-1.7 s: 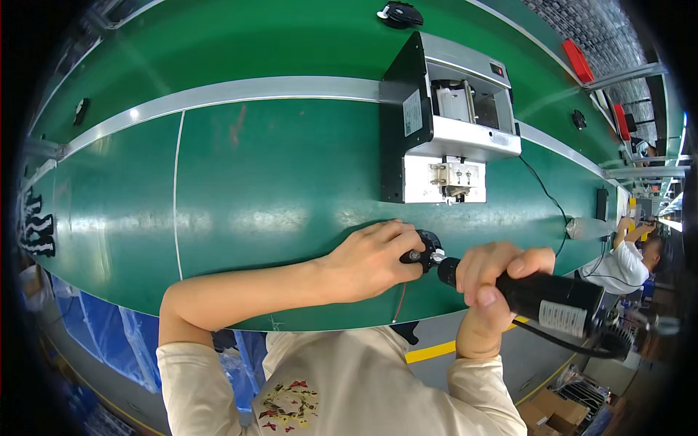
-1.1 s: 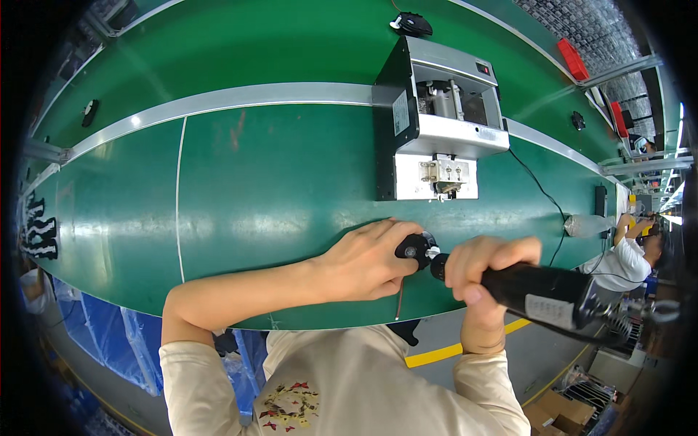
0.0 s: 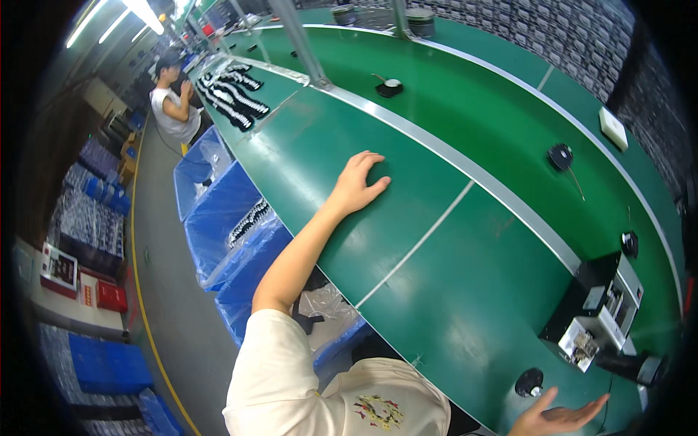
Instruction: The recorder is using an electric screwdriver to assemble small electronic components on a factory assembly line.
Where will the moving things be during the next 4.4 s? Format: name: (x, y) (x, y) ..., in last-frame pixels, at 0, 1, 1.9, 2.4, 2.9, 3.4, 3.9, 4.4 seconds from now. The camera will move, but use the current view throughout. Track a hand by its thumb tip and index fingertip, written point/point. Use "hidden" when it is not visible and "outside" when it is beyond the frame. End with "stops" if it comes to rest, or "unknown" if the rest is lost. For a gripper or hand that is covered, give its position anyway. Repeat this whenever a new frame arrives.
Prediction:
row of overlapping black and white plates: (230, 111) (230, 111) (233, 118) (236, 118) (244, 122) (281, 150) (357, 210) (391, 249)
left hand: (386, 181)/(381, 158) (246, 145)/(242, 139) (242, 144)/(239, 140) (242, 146)/(238, 142) (243, 147)/(238, 142) (243, 144)/(233, 130) (389, 274)/(441, 222) (426, 312)/(477, 290)
right hand: (558, 385)/(604, 399) (264, 150)/(270, 126) (246, 134)/(255, 119) (255, 138)/(265, 121) (270, 144)/(280, 122) (320, 187)/(332, 156) (424, 288)/(443, 243) unknown

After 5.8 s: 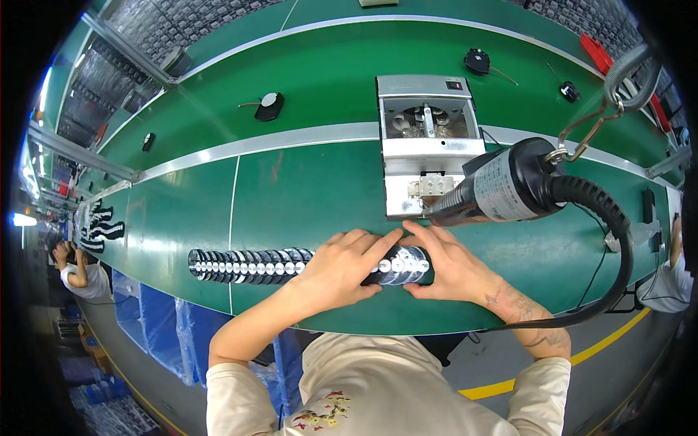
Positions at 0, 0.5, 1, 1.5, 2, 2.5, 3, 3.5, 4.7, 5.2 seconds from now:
black electric screwdriver: (496, 189) (496, 189) (496, 189) (496, 189) (500, 191) (534, 238) (527, 238) (524, 244) (462, 240) (420, 248)
round black component with wire: (269, 106) (269, 106) (269, 106) (329, 93) (309, 207) (321, 264) (372, 267) (378, 266) (386, 261) (378, 255)
row of overlapping black and white plates: (305, 266) (412, 259) (482, 247) (446, 242) stops
left hand: (375, 287)/(398, 231) (332, 283)/(344, 232) (348, 278)/(365, 234) (331, 104)/(307, 96) (271, 184)/(275, 190) (301, 283)/(301, 272) (353, 286)/(374, 277) (362, 291)/(382, 280) (390, 290)/(403, 284) (388, 292)/(403, 283)
right hand: (414, 285)/(408, 222) (527, 269)/(530, 219) (585, 256)/(594, 211) (444, 413)/(487, 376) (445, 190)/(508, 118) (524, 247)/(560, 159) (512, 256)/(554, 166) (532, 319)/(559, 173) (465, 279)/(503, 210) (394, 280)/(433, 233)

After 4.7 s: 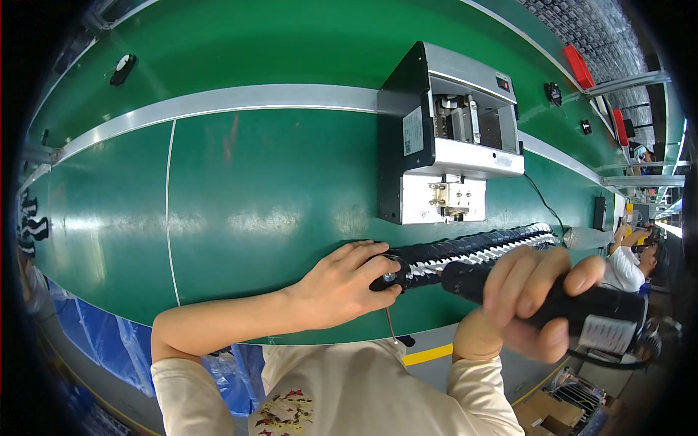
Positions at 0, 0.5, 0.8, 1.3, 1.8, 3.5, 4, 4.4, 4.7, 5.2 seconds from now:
black electric screwdriver: (543, 301) (495, 305) (491, 309) (571, 224) (518, 318) (556, 308) (562, 313) (561, 312) (565, 311) (597, 274)
round black component with wire: (388, 272) (385, 271) (385, 270) (388, 273) (384, 271) (420, 19) stops
round black component with wire: (122, 70) (122, 70) (122, 70) (122, 70) (122, 70) (197, 43) (272, 199) (274, 217) (422, 285) (438, 283)
left hand: (379, 295)/(396, 289) (378, 298)/(397, 288) (378, 296)/(393, 288) (378, 293)/(396, 287) (382, 296)/(393, 288) (213, 56)/(195, 53) (255, 172)/(248, 173) (263, 235)/(257, 224) (373, 294)/(390, 287) (384, 292)/(406, 286)
right hand: (551, 344)/(581, 276) (467, 340)/(509, 285) (439, 336)/(485, 294) (594, 224)/(605, 168) (522, 356)/(559, 299) (533, 333)/(560, 273) (528, 342)/(564, 286) (527, 346)/(567, 290) (531, 352)/(569, 294) (602, 298)/(627, 220)

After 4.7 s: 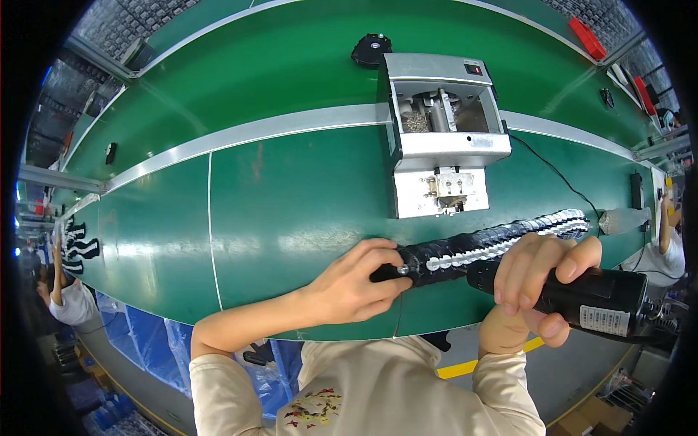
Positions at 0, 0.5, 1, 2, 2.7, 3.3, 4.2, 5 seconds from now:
black electric screwdriver: (558, 292) (573, 237) (545, 223) (576, 249) (574, 201) (532, 257) (464, 303) (534, 231)
round black component with wire: (395, 266) (411, 264) (401, 262) (400, 264) (400, 264) (395, 267) stops
left hand: (391, 292)/(405, 284) (403, 290)/(423, 283) (411, 288)/(425, 282) (412, 290)/(423, 284) (406, 289)/(417, 282) (404, 291)/(416, 285) (397, 294)/(408, 286) (397, 290)/(408, 286)
right hand: (529, 343)/(567, 272) (598, 271)/(614, 169) (546, 231)/(571, 158) (640, 292)/(649, 204) (623, 202)/(617, 110) (548, 287)/(581, 200) (424, 328)/(471, 283) (555, 241)/(582, 157)

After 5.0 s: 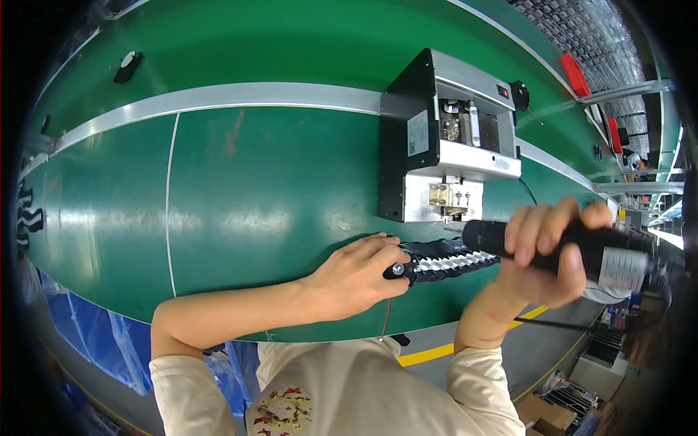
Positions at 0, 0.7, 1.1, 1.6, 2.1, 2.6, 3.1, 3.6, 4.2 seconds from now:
black electric screwdriver: (556, 249) (597, 176) (596, 250) (560, 219) (517, 299) (487, 324) (536, 302) (568, 287) (564, 286)
round black component with wire: (397, 267) (401, 266) (400, 267) (399, 264) (398, 264) (397, 265) (401, 264) (475, 57) (475, 57)
round black component with wire: (128, 66) (128, 66) (128, 66) (128, 66) (128, 66) (128, 66) (128, 66) (128, 66) (259, 98)
left hand: (384, 287)/(397, 284) (386, 286)/(398, 282) (386, 287)/(398, 282) (384, 285)/(397, 281) (387, 287)/(401, 281) (389, 289)/(401, 282) (385, 293)/(402, 280) (282, 96)/(277, 66) (223, 71)/(230, 91)
right hand: (574, 257)/(595, 204) (657, 195)/(653, 175) (642, 272)/(653, 225) (570, 215)/(588, 167) (518, 318)/(548, 272) (466, 352)/(501, 317) (539, 337)/(575, 282) (546, 314)/(580, 254) (548, 308)/(563, 247)

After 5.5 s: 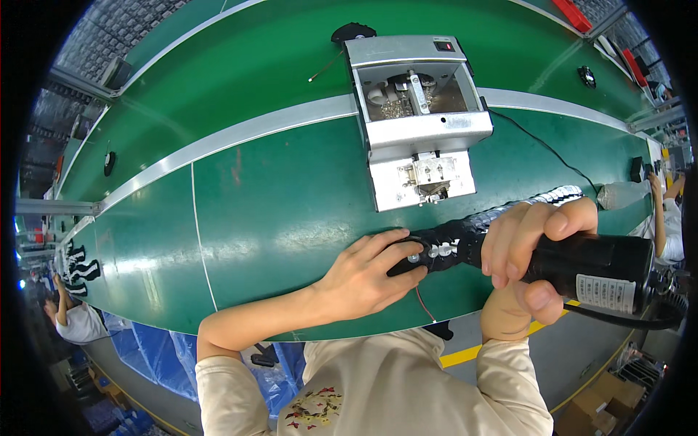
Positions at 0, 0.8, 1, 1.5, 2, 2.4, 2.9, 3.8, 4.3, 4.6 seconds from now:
black electric screwdriver: (556, 264) (563, 183) (541, 161) (545, 195) (555, 192) (572, 87) (542, 181) (472, 250) (457, 266) (541, 214)
left hand: (406, 283)/(420, 273) (399, 278)/(411, 272) (388, 278)/(402, 273) (392, 278)/(408, 271) (392, 279)/(408, 271) (390, 278)/(405, 271) (394, 278)/(409, 272) (396, 283)/(407, 273) (395, 282)/(403, 275) (395, 281)/(410, 273)
right hand: (524, 319)/(557, 222) (554, 183)/(559, 79) (525, 154)/(528, 77) (563, 197)/(577, 106) (606, 215)/(606, 100) (622, 60)/(603, 23) (567, 182)/(573, 90) (457, 266)/(485, 201) (413, 289)/(455, 235) (574, 233)/(597, 122)

